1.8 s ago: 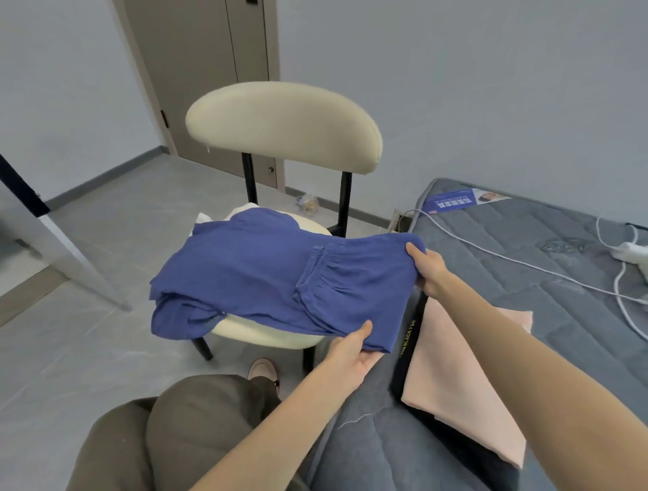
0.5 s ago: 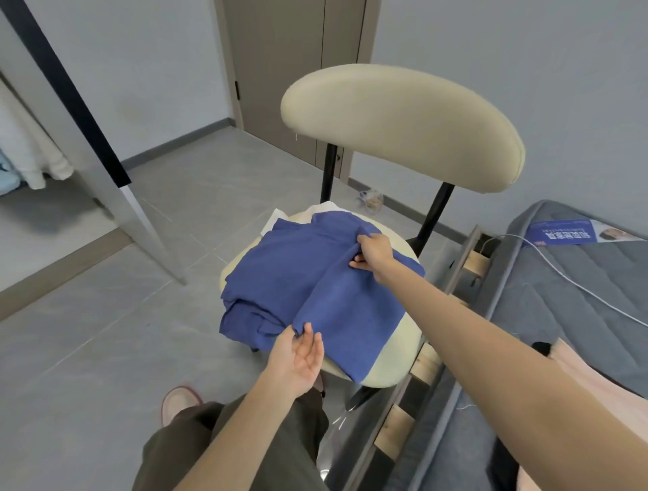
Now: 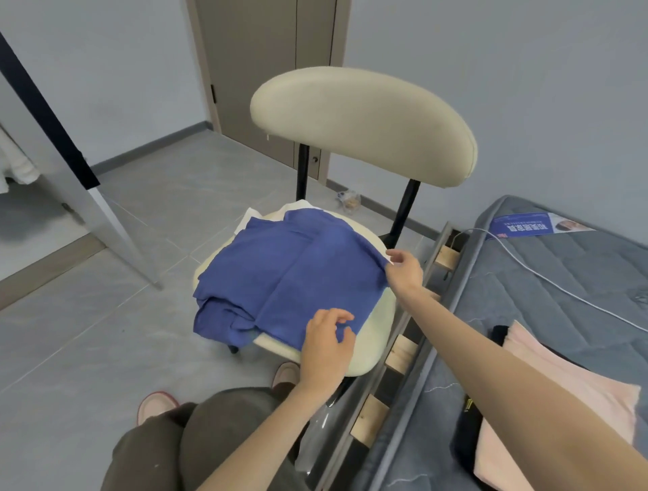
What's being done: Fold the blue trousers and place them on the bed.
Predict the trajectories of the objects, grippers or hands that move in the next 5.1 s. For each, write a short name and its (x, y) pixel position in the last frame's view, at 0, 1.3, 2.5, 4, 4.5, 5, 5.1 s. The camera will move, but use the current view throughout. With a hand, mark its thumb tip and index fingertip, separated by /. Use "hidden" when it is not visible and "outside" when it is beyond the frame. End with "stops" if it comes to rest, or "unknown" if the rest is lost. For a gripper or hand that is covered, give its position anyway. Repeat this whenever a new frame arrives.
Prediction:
blue trousers: (324, 289) (327, 289) (396, 312) (295, 303) (298, 299) (354, 303) (392, 312)
left hand: (346, 325)/(352, 312) (353, 356)/(343, 303) (402, 364)/(400, 330) (285, 273)/(254, 266) (279, 266)/(276, 275) (334, 259)/(338, 253) (375, 266)/(380, 263)
right hand: (392, 265)/(388, 252) (380, 276)/(376, 287) (464, 271)/(462, 273) (329, 276)/(330, 282) (332, 275)/(331, 272) (407, 259)/(394, 248) (453, 268)/(438, 255)

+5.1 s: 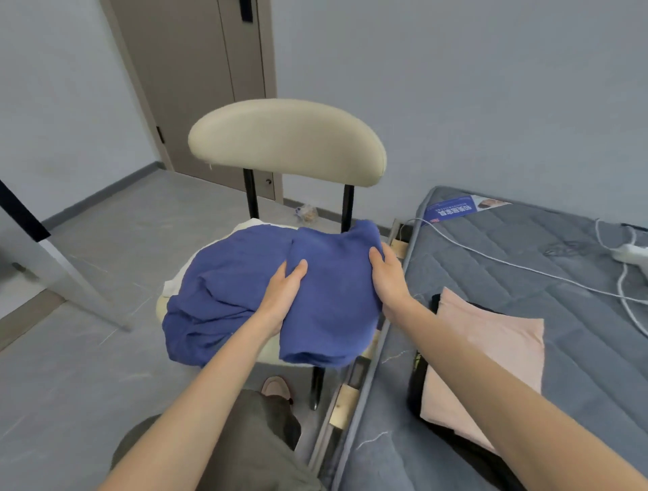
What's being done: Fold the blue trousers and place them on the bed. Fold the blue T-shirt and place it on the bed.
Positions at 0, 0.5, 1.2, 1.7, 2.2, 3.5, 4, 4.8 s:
blue trousers: (332, 296) (496, 355) (498, 373) (481, 364) stops
blue T-shirt with leaf print: (221, 289) (221, 289) (221, 289) (221, 289) (221, 289) (221, 289) (238, 282) (230, 249)
left hand: (307, 258)/(313, 255) (471, 302)/(477, 310) (478, 348)/(470, 338) (484, 352)/(485, 317) (476, 356)/(471, 325) (190, 317)/(188, 299) (182, 308)/(178, 284) (145, 216)/(146, 227)
right hand: (372, 248)/(361, 241) (562, 320)/(542, 312) (556, 373)/(554, 382) (514, 355)/(516, 333) (494, 356)/(503, 333) (229, 293)/(230, 280) (230, 271)/(232, 276) (238, 134)/(232, 155)

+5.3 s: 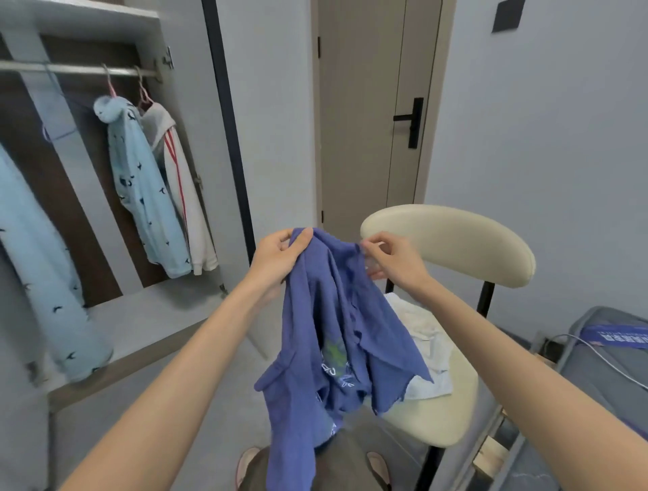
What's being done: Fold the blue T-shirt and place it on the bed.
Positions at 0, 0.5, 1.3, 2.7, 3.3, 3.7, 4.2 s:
blue T-shirt with leaf print: (332, 339) (286, 310) (292, 337) (280, 342) (288, 331) (280, 339) (277, 340)
left hand: (311, 228)/(315, 239) (266, 203)/(271, 212) (243, 238)/(248, 220) (245, 254)/(249, 245) (258, 227)/(256, 233) (265, 228)/(264, 229) (254, 235)/(255, 236)
right hand: (366, 242)/(362, 249) (269, 320)/(279, 319) (295, 205)/(296, 225) (290, 218)/(293, 228) (305, 235)/(312, 234) (276, 233)/(271, 258) (269, 239)/(277, 250)

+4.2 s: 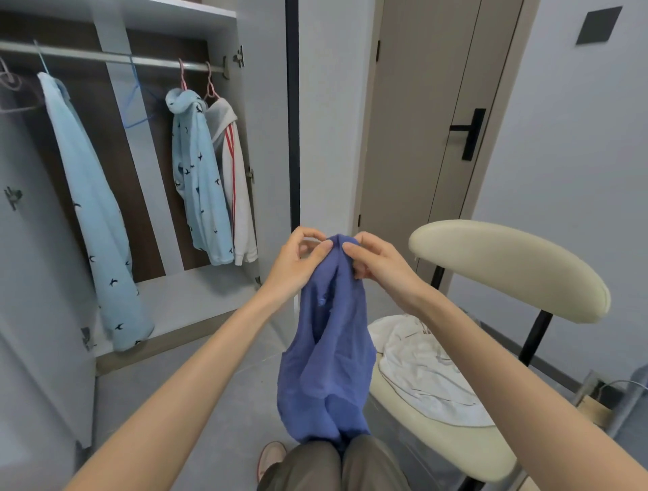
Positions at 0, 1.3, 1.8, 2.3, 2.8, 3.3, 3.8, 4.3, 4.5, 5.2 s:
blue T-shirt with leaf print: (329, 344) (301, 344) (256, 358) (259, 356) (247, 358) (231, 366) (230, 378) (231, 366) (238, 365) (252, 361)
left hand: (329, 239)/(327, 240) (237, 256)/(238, 261) (209, 241)/(213, 246) (197, 230)/(204, 231) (172, 219)/(180, 216) (158, 232)/(166, 229) (144, 252)/(150, 250) (139, 255)/(152, 257) (136, 261)/(154, 260) (175, 255)/(151, 265)
right hand: (344, 246)/(350, 257) (362, 262)/(388, 271) (349, 296)/(352, 291) (330, 321)/(342, 325) (307, 299)/(323, 314) (309, 307)/(304, 309) (316, 322)/(313, 334) (328, 257)/(331, 277) (328, 242)/(326, 261) (309, 247)/(340, 251)

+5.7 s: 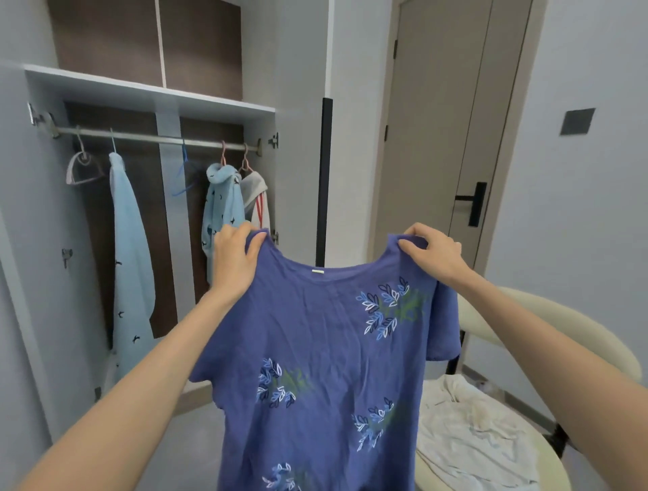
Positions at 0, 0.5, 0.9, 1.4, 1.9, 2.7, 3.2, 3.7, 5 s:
blue T-shirt with leaf print: (324, 375) (414, 292) (508, 277) (497, 391) (490, 474) (470, 476) outside outside outside
left hand: (261, 231)/(260, 236) (324, 103)/(321, 109) outside (447, 186)/(439, 195) (440, 330)/(436, 338) (440, 367)/(434, 359) (501, 452)/(495, 434) (505, 448)/(498, 429) (482, 450)/(484, 420)
right hand: (404, 239)/(405, 244) (543, 84)/(536, 93) outside (638, 220)/(632, 226) (558, 372)/(559, 378) (524, 399)/(522, 400) (580, 485)/(579, 489) outside (525, 452)/(521, 458)

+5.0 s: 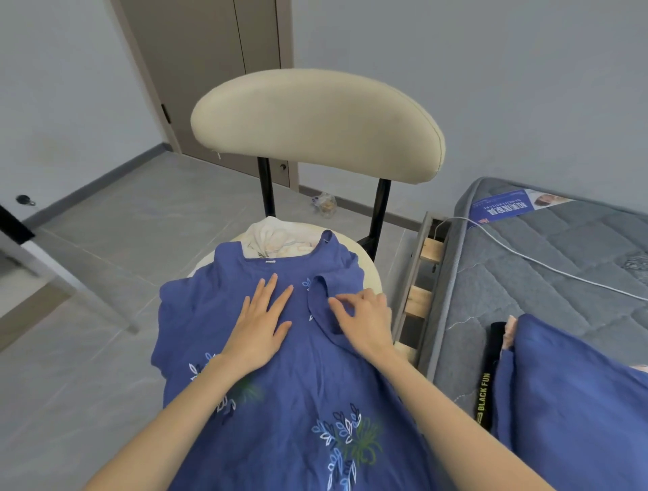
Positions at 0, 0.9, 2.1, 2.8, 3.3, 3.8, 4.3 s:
blue T-shirt with leaf print: (294, 380) (293, 376) (294, 392) (275, 395) (270, 387) (262, 389) (258, 390)
left hand: (289, 317)/(288, 279) (327, 275)/(329, 289) (308, 310)/(306, 301) (150, 348)/(140, 346) (161, 348)/(156, 356) (126, 354)/(129, 360) (87, 337)/(94, 344)
right hand: (333, 297)/(333, 300) (374, 271)/(359, 263) (350, 337)/(342, 335) (221, 328)/(211, 312) (214, 325)/(206, 306) stops

